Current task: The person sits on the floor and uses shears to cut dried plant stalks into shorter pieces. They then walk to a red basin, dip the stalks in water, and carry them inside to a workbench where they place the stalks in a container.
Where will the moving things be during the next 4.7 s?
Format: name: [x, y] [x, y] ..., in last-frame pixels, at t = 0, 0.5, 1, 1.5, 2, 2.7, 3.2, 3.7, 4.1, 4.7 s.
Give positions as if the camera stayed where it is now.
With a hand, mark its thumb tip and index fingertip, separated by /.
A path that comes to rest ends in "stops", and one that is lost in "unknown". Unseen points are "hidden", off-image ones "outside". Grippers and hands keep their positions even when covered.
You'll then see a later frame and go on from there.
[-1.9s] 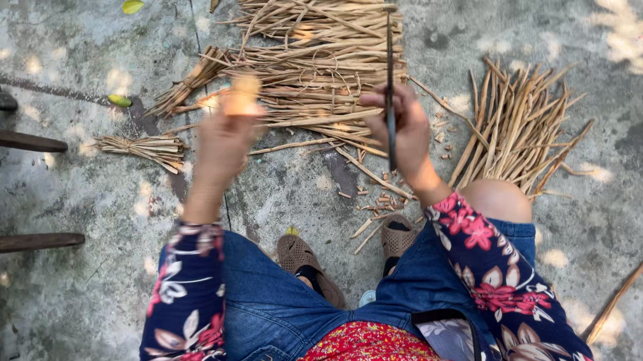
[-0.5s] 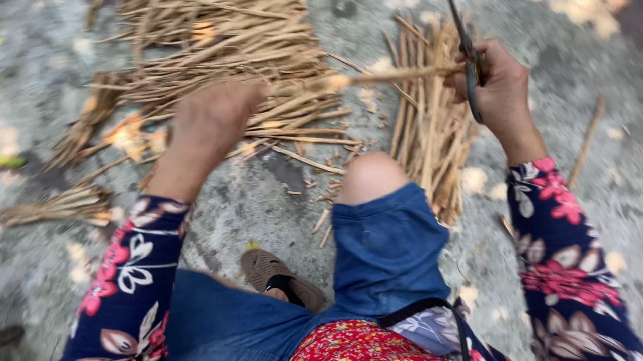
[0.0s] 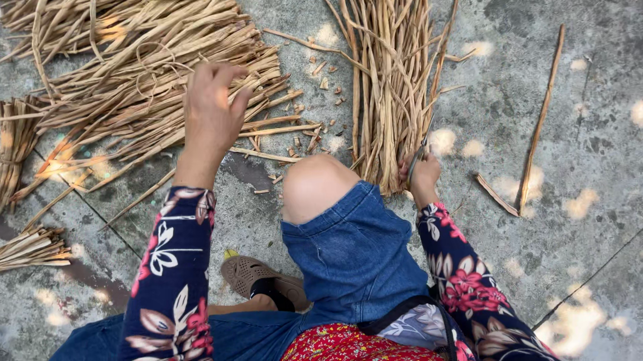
metal shears: [419, 155] [448, 165] [452, 127] [454, 121] [406, 48] [276, 82] [254, 81] [284, 62] [263, 74] [240, 108]
bunch of dried stalks: hidden hidden [212, 131] [221, 144] [106, 102] [231, 128] [223, 147] [236, 174] [244, 175] [230, 190]
left hand: [251, 89]/[243, 70] [180, 164]/[169, 161] [200, 141]/[193, 122] [217, 141]/[217, 141] [124, 120]/[144, 115] [235, 192]/[250, 163] [239, 174]/[259, 159] [252, 201]/[270, 193] [258, 211]/[276, 197] [245, 181]/[258, 172]
right hand: [406, 153]/[414, 152] [435, 174]/[442, 162] [431, 145]/[438, 135] [435, 140]/[442, 129] [373, 71]/[385, 46] [240, 115]/[244, 84] [225, 139]/[227, 94] [245, 119]/[246, 81] [231, 148]/[234, 95] [222, 165]/[219, 110]

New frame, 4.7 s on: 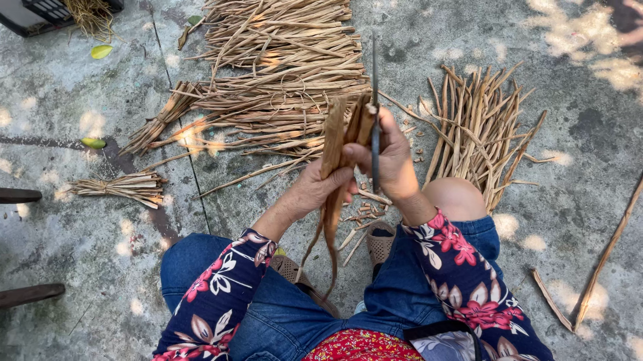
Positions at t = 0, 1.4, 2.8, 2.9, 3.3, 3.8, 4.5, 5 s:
metal shears: [375, 115] [371, 143] [375, 136] [375, 136] [373, 139] [399, 111] [439, 95] [381, 132]
bunch of dried stalks: [339, 170] [283, 155] [283, 142] [284, 143] [283, 140] [288, 138] [167, 108] [171, 112]
left hand: [350, 168]/[357, 169] [304, 155]/[312, 161] [299, 143]/[297, 111] [298, 142]/[296, 110] [299, 139]/[294, 109] [305, 134]/[311, 131] [100, 102]/[100, 79] [69, 131]/[65, 118]
right hand: [346, 148]/[358, 113] [361, 172]/[362, 148] [360, 166]/[370, 121] [359, 166]/[371, 121] [360, 166]/[368, 134] [379, 132]/[383, 115] [432, 99]/[422, 94] [366, 143]/[370, 133]

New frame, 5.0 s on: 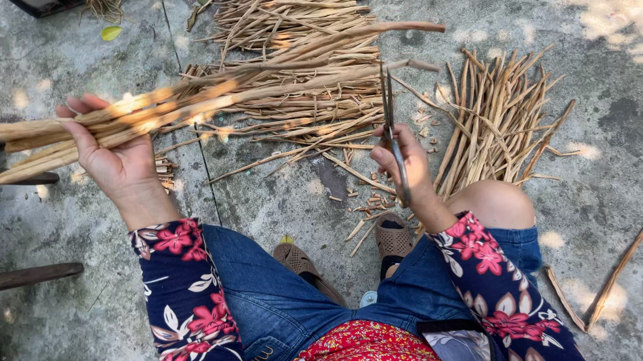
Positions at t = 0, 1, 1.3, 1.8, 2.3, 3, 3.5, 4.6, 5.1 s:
metal shears: [390, 135] [388, 139] [385, 134] [462, 89] [399, 143] [369, 122] [550, 171] [518, 232] [575, 305]
bunch of dried stalks: [171, 105] [166, 136] [162, 152] [105, 137] [278, 147] [271, 132] [559, 138] hidden hidden
left hand: [65, 125]/[60, 111] [40, 158]/[43, 152] [45, 154]/[51, 147] [82, 125]/[93, 111] [353, 133]/[348, 128] [352, 150]/[352, 135] [317, 152]/[314, 133] unknown
right hand: [374, 147]/[378, 135] [380, 140]/[374, 143] [379, 141]/[375, 148] [435, 92]/[440, 85] [378, 141]/[386, 108] [382, 148]/[386, 112] [528, 172]/[549, 168] [508, 235]/[525, 235] [559, 297]/[581, 301]

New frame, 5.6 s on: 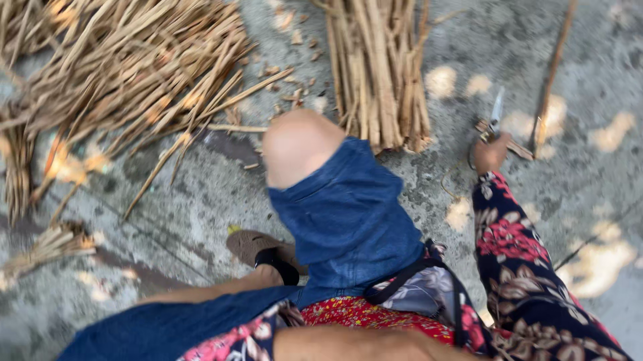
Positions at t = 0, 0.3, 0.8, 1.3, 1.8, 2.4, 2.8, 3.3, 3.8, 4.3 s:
metal shears: [490, 130] [481, 116] [403, 58] [259, 30] [259, 38] [212, 14] [172, 42] outside [182, 38] [174, 109]
bunch of dried stalks: hidden hidden hidden [207, 103] [173, 91] [61, 129] [128, 180] [124, 194] [103, 189] [85, 199]
left hand: outside [233, 126]/[236, 118] [192, 140]/[187, 137] [216, 111]/[190, 90] [177, 96]/[172, 92] [83, 157]/[97, 135] [148, 200]/[158, 174] [155, 216]/[161, 177] [121, 197]/[133, 191] [96, 207]/[120, 198]
right hand: [480, 125]/[500, 119] [468, 113]/[483, 100] [394, 54]/[381, 49] [256, 75]/[271, 54] [260, 75]/[260, 49] [201, 70]/[199, 23] [157, 110]/[142, 49] [194, 72]/outside [160, 100]/[140, 33] [194, 167]/[160, 91]

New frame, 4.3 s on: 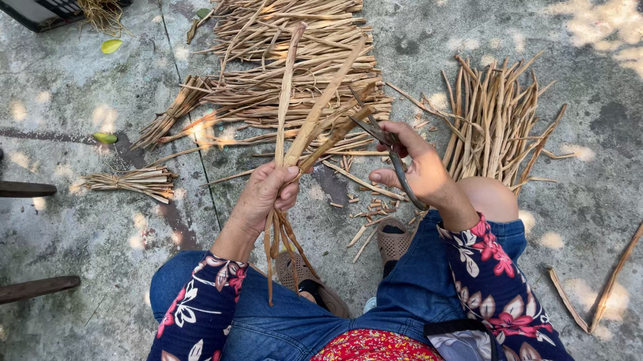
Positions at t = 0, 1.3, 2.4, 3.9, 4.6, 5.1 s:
metal shears: [386, 140] [423, 123] [418, 132] [448, 112] [409, 146] [387, 156]
bunch of dried stalks: [288, 160] [289, 161] [320, 170] [369, 177] [309, 148] [311, 151]
left hand: [293, 169]/[305, 173] [284, 180]/[303, 177] [320, 184]/[331, 181] [351, 185]/[363, 176] [324, 146]/[324, 137] [326, 160]/[326, 149]
right hand: [372, 179]/[382, 127] [411, 129]/[401, 121] [381, 158]/[390, 135] [402, 148]/[415, 113] [390, 162]/[391, 136] [374, 178]/[374, 156]

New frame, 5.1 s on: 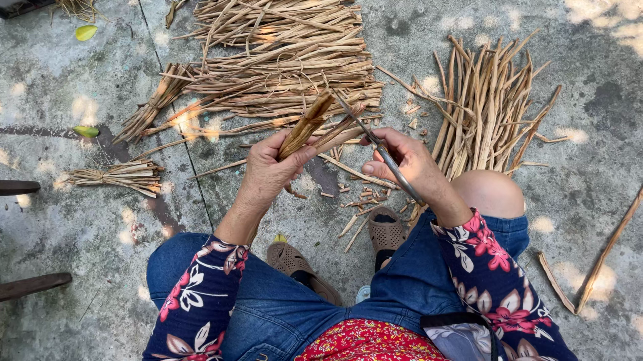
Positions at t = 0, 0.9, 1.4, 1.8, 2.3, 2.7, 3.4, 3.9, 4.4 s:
metal shears: [376, 145] [412, 115] [344, 178] [319, 186] [330, 171] [310, 180] [329, 189] [347, 152] [320, 162]
bunch of dried stalks: [296, 142] [121, 135] [110, 154] [111, 155] [122, 140] [120, 137] [115, 142] [92, 142] [184, 115]
left hand: [313, 151]/[312, 139] [30, 127]/[37, 103] outside outside [8, 145]/[9, 122] [27, 133]/[34, 122] [18, 152]/[10, 135] [14, 141]/[7, 113] [146, 94]/[153, 62]
right hand: [362, 169]/[363, 145] [397, 124]/[392, 120] [335, 185]/[334, 186] [318, 193]/[310, 200] [325, 173]/[320, 185] [309, 180]/[300, 196] [315, 205]/[313, 188] [329, 166]/[330, 159] [303, 189]/[306, 166]

